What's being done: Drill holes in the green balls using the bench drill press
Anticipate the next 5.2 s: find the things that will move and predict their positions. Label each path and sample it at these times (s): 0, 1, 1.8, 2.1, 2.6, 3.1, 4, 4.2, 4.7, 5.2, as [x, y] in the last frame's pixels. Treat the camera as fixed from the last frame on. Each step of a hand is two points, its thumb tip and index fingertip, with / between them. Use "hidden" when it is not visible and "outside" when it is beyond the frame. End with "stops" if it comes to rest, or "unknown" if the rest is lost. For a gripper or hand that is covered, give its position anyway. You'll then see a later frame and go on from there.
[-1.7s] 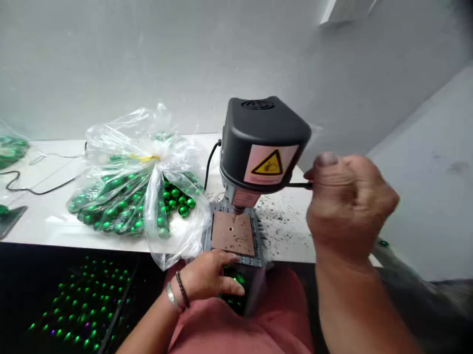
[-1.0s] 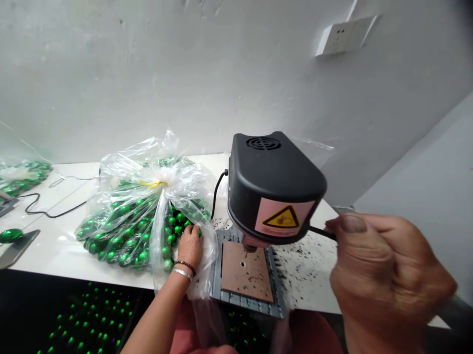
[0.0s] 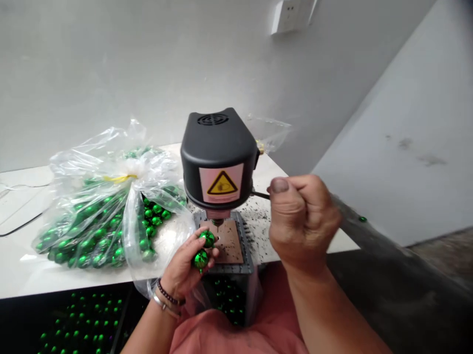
drill press feed lever with red grip: [264, 196] [306, 190] [270, 213] [264, 216] [263, 212] [264, 198] [266, 197] [262, 186] [258, 181] [259, 183]
shiny green ball: [208, 239] [216, 234] [220, 237] [220, 237] [219, 238] [229, 341] hidden hidden hidden hidden
shiny green ball: [200, 260] hidden hidden hidden hidden hidden [209, 240] [207, 241] [212, 236] [218, 236]
left hand: [207, 239]/[208, 230] [221, 238]/[217, 232] [223, 241]/[219, 233] [222, 243]/[219, 238] [223, 244]/[220, 236] [223, 257]/[218, 252] [207, 238]/[207, 227] [210, 241]/[207, 230] [220, 238]/[217, 233] [223, 242]/[220, 231]
right hand: [277, 187]/[272, 197] [286, 167]/[280, 189] [266, 220]/[274, 227] [264, 232]/[269, 232] [268, 224]/[270, 226] [280, 167]/[277, 185] [283, 164]/[282, 185] [268, 137]/[281, 165] [256, 123]/[278, 149] [258, 125]/[280, 151]

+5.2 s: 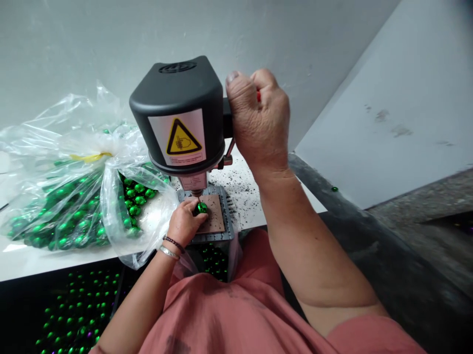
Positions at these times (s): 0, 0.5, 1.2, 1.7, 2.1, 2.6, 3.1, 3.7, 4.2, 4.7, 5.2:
drill press feed lever with red grip: [231, 146] [236, 176] [234, 181] [236, 171] [232, 147] [231, 147] [233, 150] [232, 151] [234, 150] [233, 145] [235, 146]
shiny green ball: [201, 208] [201, 210] [200, 209] [200, 210] [204, 247] hidden hidden hidden hidden hidden hidden
shiny green ball: hidden hidden hidden hidden hidden hidden [155, 203] [175, 209] [182, 208] [193, 205] [201, 208]
shiny green ball: hidden hidden hidden hidden hidden hidden [151, 219] [167, 225] [175, 225] hidden hidden
left hand: [205, 214]/[203, 204] [206, 214]/[203, 205] [205, 215]/[202, 203] [204, 214]/[201, 202] [206, 253]/[207, 232] [148, 200]/[144, 193] [143, 196]/[154, 195] [169, 203]/[177, 205] [181, 208]/[182, 201] [199, 208]/[194, 200] [202, 213]/[200, 201]
right hand: [228, 72]/[253, 105] [237, 190]/[243, 189] [237, 201]/[241, 196] [243, 173]/[242, 171] [243, 100]/[241, 126] [247, 100]/[243, 124] [243, 108]/[244, 129] [248, 112]/[246, 132] [249, 99]/[249, 127] [232, 68]/[251, 104] [236, 66]/[253, 105]

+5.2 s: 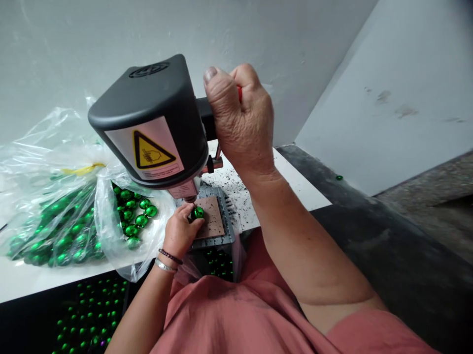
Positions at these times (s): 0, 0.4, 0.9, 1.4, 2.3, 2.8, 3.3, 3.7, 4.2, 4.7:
drill press feed lever with red grip: [219, 150] [216, 151] [220, 177] [222, 182] [214, 153] [214, 156] [213, 154] [215, 153] [216, 152] [216, 157]
shiny green ball: hidden hidden hidden hidden hidden [179, 253] [187, 233] [185, 221] [194, 214] [200, 212]
left hand: [200, 218]/[197, 205] [203, 219]/[198, 205] [202, 219]/[199, 207] [202, 220]/[199, 209] [199, 223]/[195, 211] [182, 227]/[191, 227] [183, 234]/[188, 226] [186, 222]/[185, 213] [195, 217]/[194, 208] [204, 218]/[201, 209]
right hand: [207, 65]/[233, 105] [210, 76]/[229, 112] [232, 184]/[229, 189] [228, 197]/[226, 196] [213, 103]/[220, 132] [213, 98]/[220, 131] [211, 100]/[221, 131] [215, 97]/[224, 131] [219, 94]/[228, 131] [214, 112]/[229, 137]

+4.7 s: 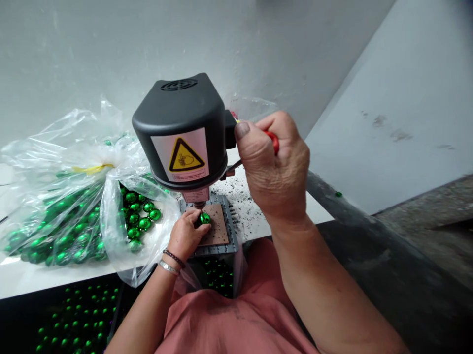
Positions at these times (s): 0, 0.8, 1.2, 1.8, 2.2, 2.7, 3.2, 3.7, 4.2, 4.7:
drill press feed lever with red grip: [238, 164] [239, 191] [239, 192] [235, 164] [234, 166] [233, 168] [235, 163] [237, 167] stops
shiny green ball: [205, 218] [204, 220] [204, 219] [202, 225] [194, 249] [197, 257] hidden hidden hidden hidden
shiny green ball: hidden hidden hidden hidden hidden hidden hidden hidden [161, 220] [180, 231]
shiny green ball: hidden hidden hidden hidden hidden hidden hidden hidden [153, 238] [172, 251]
left hand: [208, 224]/[206, 215] [208, 225]/[206, 215] [208, 225]/[205, 214] [204, 233]/[202, 217] [200, 261]/[200, 237] [206, 276]/[203, 243] outside [159, 217]/[159, 205] [155, 221]/[160, 211] [177, 229]/[184, 221]
right hand: [243, 124]/[251, 148] [240, 210]/[244, 205] [239, 218]/[243, 212] [246, 126]/[246, 148] [243, 124]/[244, 148] [245, 131]/[245, 149] [246, 129]/[245, 149] [248, 143]/[248, 156] stops

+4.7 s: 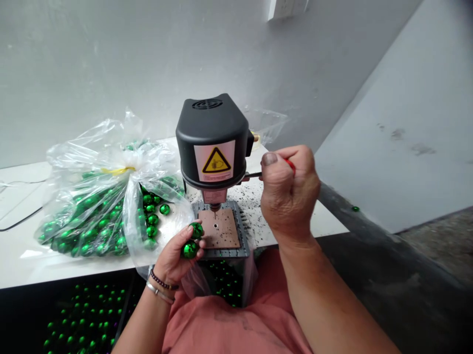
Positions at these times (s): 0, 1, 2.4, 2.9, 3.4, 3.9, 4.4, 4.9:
drill press feed lever with red grip: [257, 175] [254, 165] [261, 189] [258, 194] [254, 200] [260, 185] stops
shiny green ball: [197, 231] [210, 222] [217, 222] [216, 223] [216, 223] hidden hidden hidden
shiny green ball: [189, 250] hidden hidden hidden hidden hidden [205, 240] [202, 231]
left hand: [194, 229]/[200, 222] [217, 226]/[213, 218] [220, 230]/[219, 220] [220, 229]/[217, 218] [221, 230]/[217, 220] [223, 260]/[218, 241] [202, 233]/[206, 227] [199, 227]/[201, 219]
right hand: [270, 154]/[268, 165] [259, 110]/[267, 138] [265, 197]/[265, 212] [263, 205]/[256, 213] [258, 218]/[250, 217] [273, 164]/[263, 186] stops

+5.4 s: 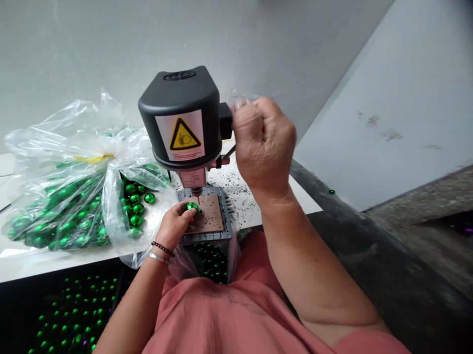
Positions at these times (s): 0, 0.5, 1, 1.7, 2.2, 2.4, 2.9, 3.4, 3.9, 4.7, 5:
drill press feed lever with red grip: [231, 150] [229, 147] [232, 155] [231, 177] [230, 185] [234, 174] [229, 148] [231, 146] stops
shiny green ball: [192, 208] [200, 208] [202, 208] [201, 208] [200, 210] [200, 210] [205, 282] hidden hidden hidden hidden
shiny green ball: hidden hidden hidden hidden hidden hidden hidden hidden [162, 210] [175, 211] [185, 207]
shiny green ball: hidden hidden hidden hidden hidden hidden hidden hidden [156, 224] [170, 228] hidden
left hand: [197, 209]/[196, 205] [202, 212]/[199, 201] [205, 213]/[203, 203] [204, 214]/[203, 203] [204, 215]/[204, 206] [205, 214]/[202, 203] [175, 214]/[174, 206] [159, 199]/[158, 192] [152, 205]/[162, 205] [173, 211]/[175, 205] [189, 207]/[187, 203]
right hand: [240, 99]/[248, 135] [227, 80]/[246, 111] [244, 126]/[245, 147] [238, 194]/[236, 190] [238, 204]/[236, 196] [243, 177]/[237, 173] [245, 109]/[237, 132] [246, 107]/[236, 128] [244, 109]/[236, 127] [246, 110]/[235, 128] [244, 99]/[236, 125]

